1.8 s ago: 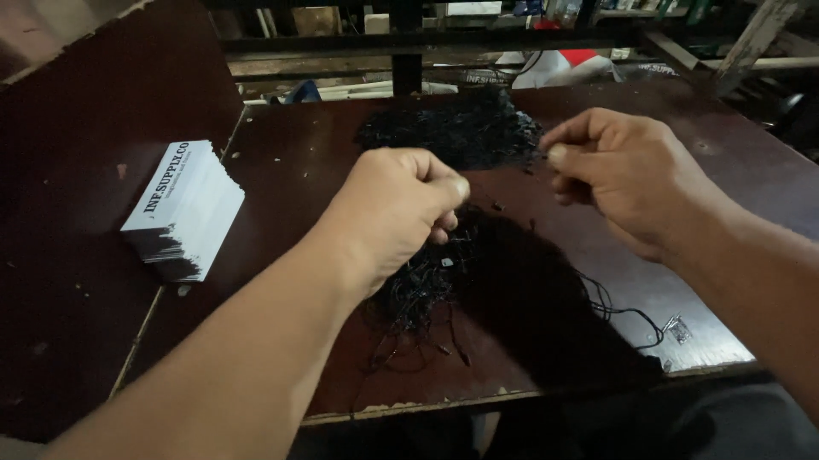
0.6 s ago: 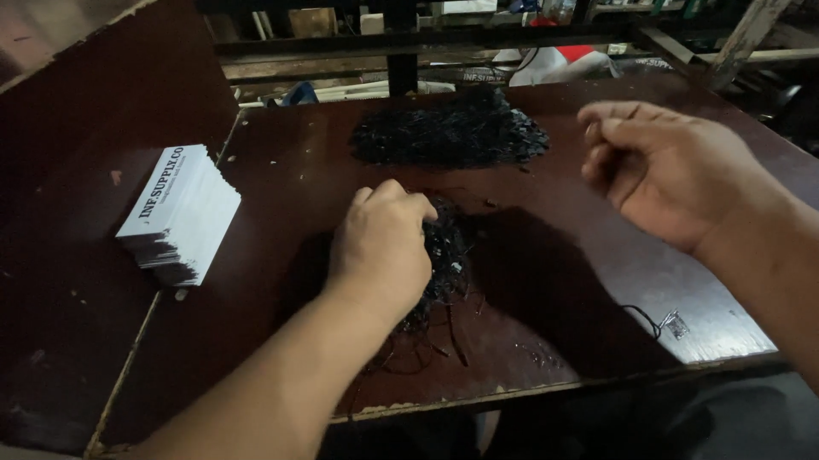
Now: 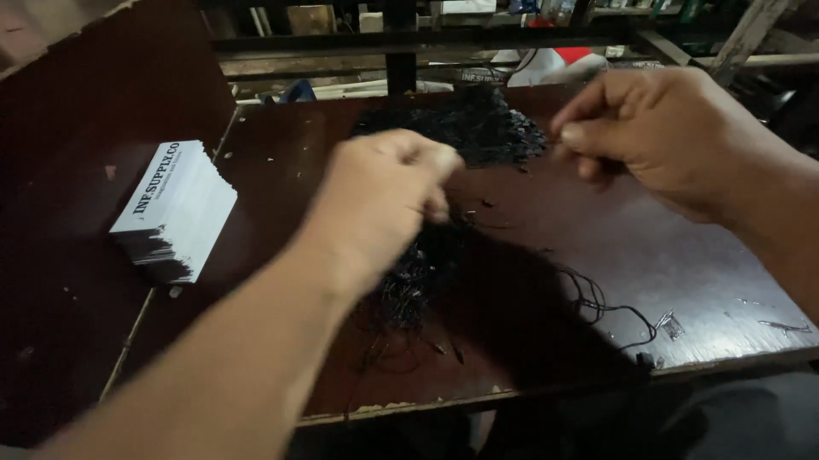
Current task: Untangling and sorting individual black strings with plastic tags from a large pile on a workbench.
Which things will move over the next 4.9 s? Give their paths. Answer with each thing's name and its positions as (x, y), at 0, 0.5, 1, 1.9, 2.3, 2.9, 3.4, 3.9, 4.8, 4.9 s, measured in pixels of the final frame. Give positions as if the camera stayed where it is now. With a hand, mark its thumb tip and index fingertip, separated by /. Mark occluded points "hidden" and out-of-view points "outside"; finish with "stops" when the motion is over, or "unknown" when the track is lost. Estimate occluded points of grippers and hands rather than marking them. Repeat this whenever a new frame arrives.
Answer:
black string with plastic tag: (509, 151) (449, 175) (456, 155) (458, 152) hidden hidden hidden hidden hidden hidden
black string with plastic tag: hidden hidden hidden hidden hidden (465, 219) (460, 214) (461, 204) (508, 145) (492, 157)
left hand: (448, 159)/(459, 176) (357, 174)/(353, 203) (364, 152)/(362, 165) (365, 146)/(366, 164) (407, 214)/(392, 204) (402, 211)/(389, 205) (402, 212)/(390, 208) (401, 211)/(389, 205) (431, 178)/(435, 196) (401, 174)/(406, 195)
right hand: (561, 139)/(554, 138) (552, 181)/(539, 187) (547, 151)/(544, 157) (554, 139)/(551, 141) (516, 186)/(513, 186) (483, 228)/(479, 227) (486, 216)/(490, 223) (493, 203)/(503, 216) (580, 113)/(570, 110) (586, 128)/(581, 138)

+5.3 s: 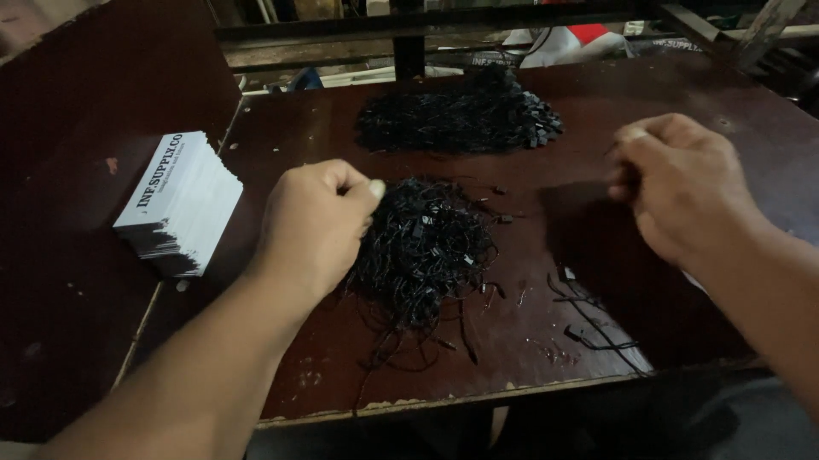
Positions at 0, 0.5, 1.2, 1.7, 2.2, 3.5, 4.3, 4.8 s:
black string with plastic tag: (499, 166) (529, 158) (515, 166) (466, 148) (463, 149) hidden hidden hidden
tangled pile of black strings: (420, 249) (420, 249) (420, 249) (420, 249) (420, 249) (441, 258) (432, 256) (428, 259)
left hand: (377, 184)/(371, 218) (507, 184)/(512, 196) (436, 173)/(435, 193) (375, 145)/(373, 162) (379, 154)/(376, 168) (435, 217)/(416, 197) (407, 205)/(401, 206) (406, 176)/(393, 158)
right hand: (622, 141)/(620, 141) (556, 132)/(548, 127) (590, 135)/(586, 145) (566, 141)/(561, 149) (546, 139)/(553, 146) (502, 214)/(490, 195) (516, 185)/(529, 192) (534, 169)/(526, 162)

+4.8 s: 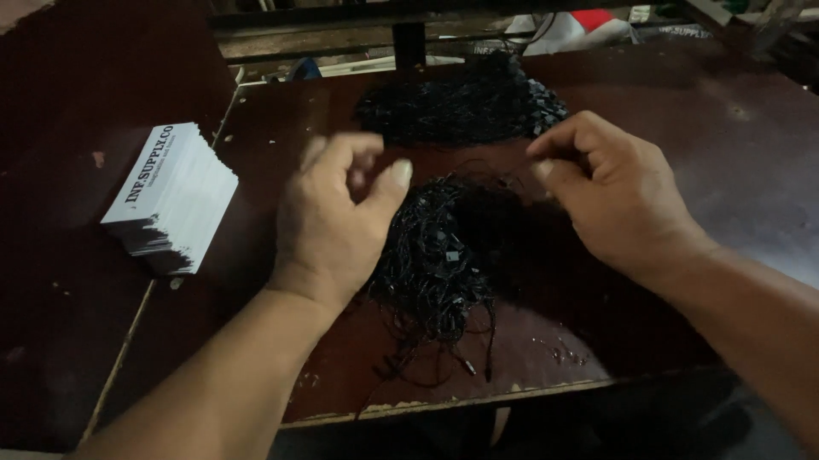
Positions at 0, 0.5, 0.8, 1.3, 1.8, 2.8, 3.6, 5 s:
black string with plastic tag: (493, 176) (518, 120) (506, 138) (477, 146) (470, 142) hidden hidden hidden
left hand: (408, 171)/(395, 152) (438, 145)/(446, 168) (394, 153)/(393, 188) (382, 145)/(375, 168) (376, 149)/(378, 161) (391, 138)/(385, 161) (428, 214)/(414, 190) (436, 201)/(436, 199)
right hand: (543, 163)/(535, 156) (611, 95)/(598, 79) (626, 122)/(619, 112) (579, 148)/(571, 149) (562, 137)/(563, 135) (532, 148)/(528, 152) (533, 186)/(532, 194) (508, 224)/(501, 200)

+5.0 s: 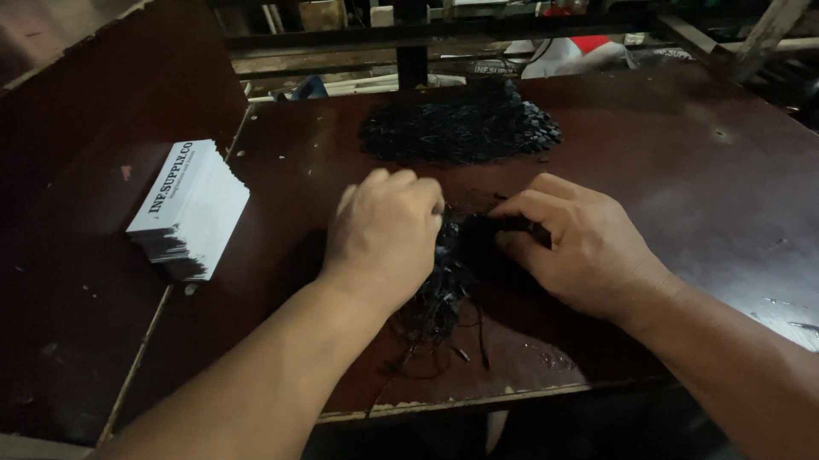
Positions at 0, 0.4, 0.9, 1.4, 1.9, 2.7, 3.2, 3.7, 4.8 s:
left hand: (433, 216)/(433, 214) (474, 202)/(462, 216) (480, 229)/(491, 208) (475, 229)/(490, 216) (478, 238)/(487, 217) (486, 234)/(483, 201) (480, 241)/(478, 211) (465, 245)/(462, 247) (460, 220)/(463, 213)
right hand: (500, 237)/(494, 216) (507, 229)/(501, 197) (494, 242)/(507, 231) (501, 246)/(522, 247) (516, 219)/(513, 226) (525, 214)/(513, 210) (502, 203)/(496, 210) (500, 201)/(491, 200) (518, 211)/(520, 219)

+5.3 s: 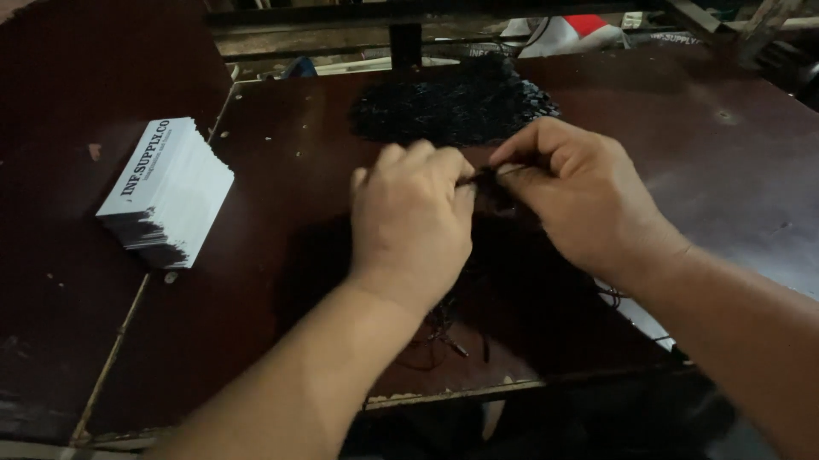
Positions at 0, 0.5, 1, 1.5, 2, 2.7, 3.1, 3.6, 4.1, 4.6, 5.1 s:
black string with plastic tag: (484, 175) (456, 172) (456, 184) (459, 163) (481, 161) (495, 140) (486, 172) (508, 143) (505, 156) (511, 141) (461, 144)
tangled pile of black strings: (435, 253) (418, 249) (422, 255) stops
left hand: (461, 192)/(466, 180) (399, 192)/(398, 192) (384, 204)/(396, 186) (456, 171)/(448, 200) (450, 169)/(443, 179) (436, 146)/(435, 164) (401, 197)/(408, 202) (518, 175)/(504, 130) (389, 181)/(403, 190) (483, 161)/(488, 178) (356, 142)/(361, 165)
right hand: (504, 173)/(496, 175) (493, 170)/(481, 162) (486, 193)/(481, 185) (487, 184)/(464, 157) (507, 136)/(508, 146) (553, 142)/(552, 155) (567, 150)/(559, 154) (522, 119)/(513, 128) (614, 133)/(611, 133) (539, 128)/(533, 131) (566, 144)/(562, 153)

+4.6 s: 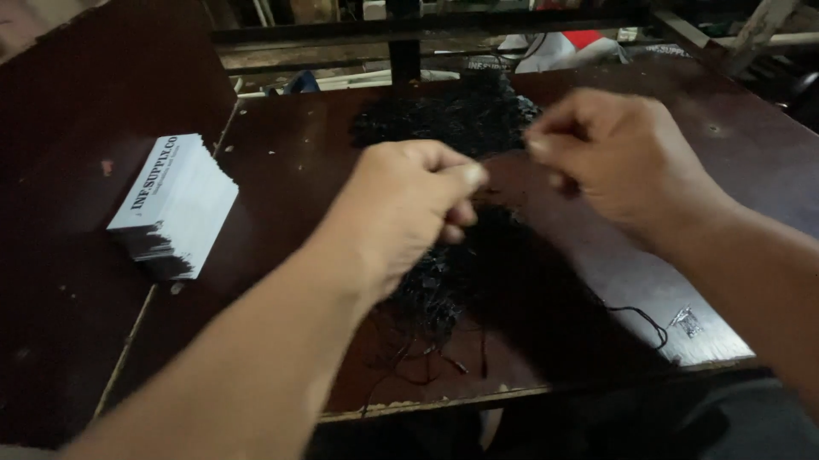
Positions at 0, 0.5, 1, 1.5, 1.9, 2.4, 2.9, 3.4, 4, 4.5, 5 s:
black string with plastic tag: (507, 156) (460, 157) (454, 160) (454, 156) (457, 153) hidden hidden hidden hidden hidden hidden
black string with plastic tag: hidden hidden hidden hidden hidden hidden hidden (483, 203) (482, 191) (484, 188) (474, 187)
tangled pile of black strings: (433, 268) (433, 268) (433, 268) (433, 268) (433, 268) (433, 268) (418, 261) (419, 259) (418, 260) (416, 260) (416, 267)
left hand: (480, 175)/(485, 192) (358, 157)/(364, 179) (359, 170)/(369, 176) (369, 153)/(372, 162) (362, 153)/(370, 159) (364, 149)/(360, 153) (412, 214)/(400, 203) (398, 202)/(393, 211) (396, 201)/(393, 210) (397, 201)/(393, 211) (397, 179)/(387, 193)
right hand: (534, 143)/(529, 145) (561, 157)/(558, 166) (546, 153)/(548, 159) (539, 145)/(544, 151) (551, 143)/(543, 146) (485, 160)/(462, 151) (492, 218)/(478, 195) (509, 217)/(510, 205) (544, 192)/(533, 183) (546, 180)/(545, 181) (548, 183)/(535, 176)

